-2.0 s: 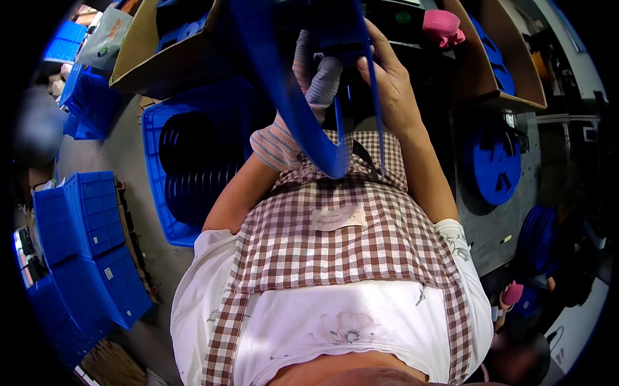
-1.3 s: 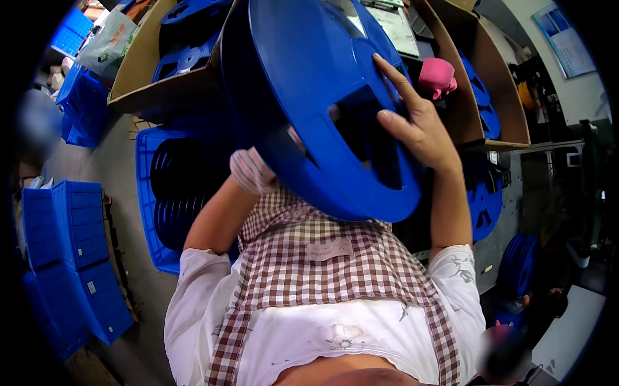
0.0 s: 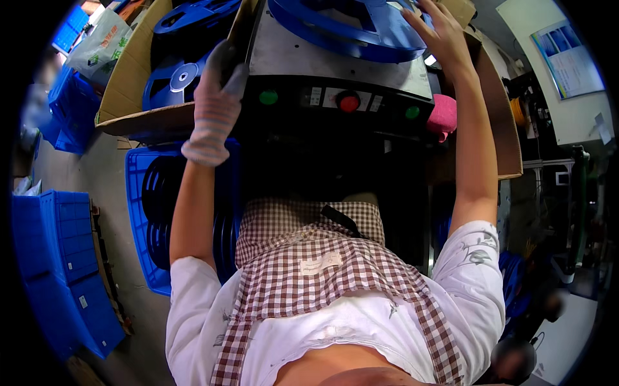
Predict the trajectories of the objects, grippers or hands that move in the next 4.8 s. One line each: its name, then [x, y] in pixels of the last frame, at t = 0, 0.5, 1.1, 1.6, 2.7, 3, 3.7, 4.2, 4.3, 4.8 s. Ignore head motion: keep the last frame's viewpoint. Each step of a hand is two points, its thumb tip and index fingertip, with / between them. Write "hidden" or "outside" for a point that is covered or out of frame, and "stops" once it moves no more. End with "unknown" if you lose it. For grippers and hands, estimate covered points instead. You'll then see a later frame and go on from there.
blue plastic reel: [348, 21] [348, 21] [348, 21] [348, 21] [304, 61] [129, 243] [165, 203] hidden hidden hidden
blue reel half with hub: [468, 223] [468, 223] [468, 223] [462, 221] [501, 224] [502, 245] [502, 236] [510, 241] [514, 250] [525, 288]
flat blue reel disc: [181, 81] [181, 81] [181, 81] [181, 81] [181, 81] [181, 81] [181, 81] [181, 81] [181, 81] [150, 80]
left hand: [255, 69]/[241, 43] [249, 93]/[230, 69] [252, 101]/[249, 76] [315, 68]/[322, 42] [223, 21]/[253, 0] [79, 222]/[79, 195] [137, 192]/[135, 190] [99, 163]/[94, 153] [105, 124]/[101, 113] [151, 105]/[129, 87]
right hand: [406, 25]/outside [412, 110]/[438, 88] [457, 218]/[472, 223] [453, 231]/[458, 217] [487, 228]/[500, 230] [506, 231]/[502, 216] [505, 197]/[494, 179] [501, 207]/[493, 186] [503, 212]/[496, 191] [509, 245]/[507, 220]

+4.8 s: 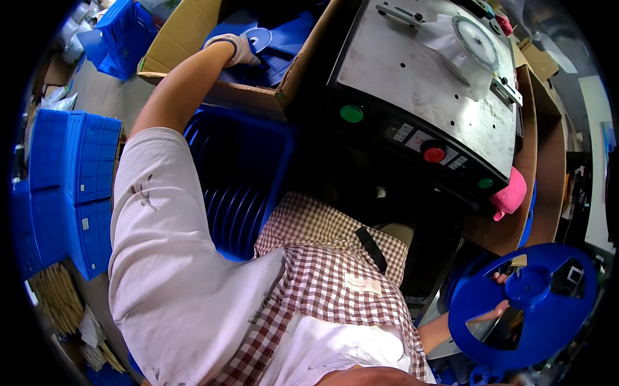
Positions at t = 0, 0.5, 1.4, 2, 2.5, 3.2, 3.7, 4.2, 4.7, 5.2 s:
blue reel half with hub: [524, 299] [524, 271] [426, 232] [365, 170] [413, 167] [413, 171] [423, 178] [424, 175] [418, 172] [362, 152]
flat blue reel disc: [263, 43] [268, 13] [418, 189] [326, 125] [341, 145] [356, 150] [381, 159] [386, 159] [373, 155] [288, 108]
left hand: [257, 63]/[243, 38] [255, 16]/outside [401, 170]/[421, 170] [385, 155]/[397, 168] [360, 149]/[379, 137] [368, 161]/[370, 135] [385, 170]/[381, 131] [374, 169]/[369, 128] [372, 170]/[368, 129] [354, 178]/[358, 152]
right hand: [506, 301]/[510, 279] [507, 279]/[508, 252] [430, 201]/[412, 166] [395, 196]/[428, 160] [411, 184]/[420, 153] [401, 171]/[407, 142] [403, 171]/[410, 141] [402, 169]/[406, 143] [402, 172]/[411, 143] [395, 188]/[424, 138]

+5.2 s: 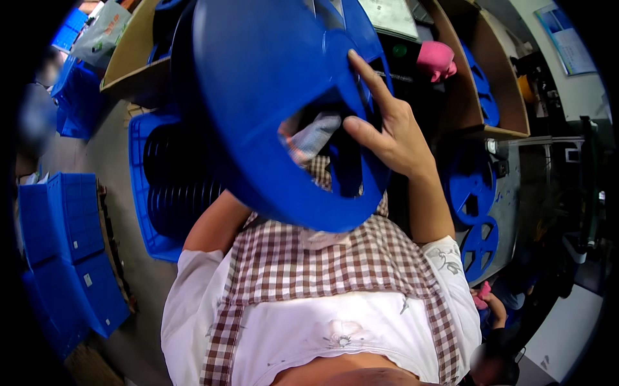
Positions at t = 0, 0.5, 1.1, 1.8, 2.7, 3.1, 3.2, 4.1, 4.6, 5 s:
blue reel half with hub: [295, 101] outside outside outside outside outside outside [87, 204] [172, 173] [161, 182]
flat blue reel disc: [193, 96] outside outside outside outside outside outside [92, 214] [170, 175] [159, 183]
blue reel half with hub: [472, 185] [472, 185] [472, 185] [472, 185] [474, 188] [489, 199] [482, 202] [373, 162] [383, 158] [386, 156]
left hand: [297, 135]/[293, 104] outside outside [222, 48]/[209, 34] outside outside outside [55, 219]/[54, 206] [142, 187]/[136, 174] [133, 194]/[125, 184]
right hand: [342, 128]/[356, 53] outside outside [465, 87]/[480, 79] [468, 183]/[488, 194] [486, 218]/[482, 200] [478, 221]/[474, 203] [391, 189]/[393, 163] [400, 181]/[401, 159] [404, 180]/[405, 158]

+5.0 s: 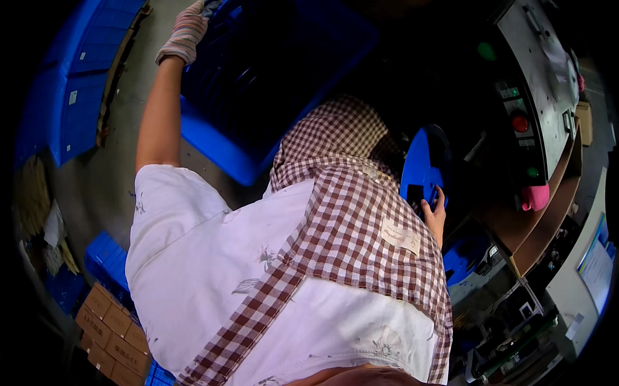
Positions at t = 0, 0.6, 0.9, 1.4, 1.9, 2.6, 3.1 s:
blue reel half with hub: [426, 174] [420, 172] [418, 174] [431, 223] [446, 226] [553, 228] [544, 252]
flat blue reel disc: outside outside outside outside outside [479, 62] [498, 133]
left hand: [204, 17]/[205, 4] [205, 26]/[205, 13] outside outside unknown
right hand: [422, 201]/[436, 188] [419, 198]/[435, 182] [415, 201]/[433, 184] [423, 236]/[431, 223] [438, 247]/[438, 230] [531, 177]/[562, 140] [531, 192]/[550, 152]

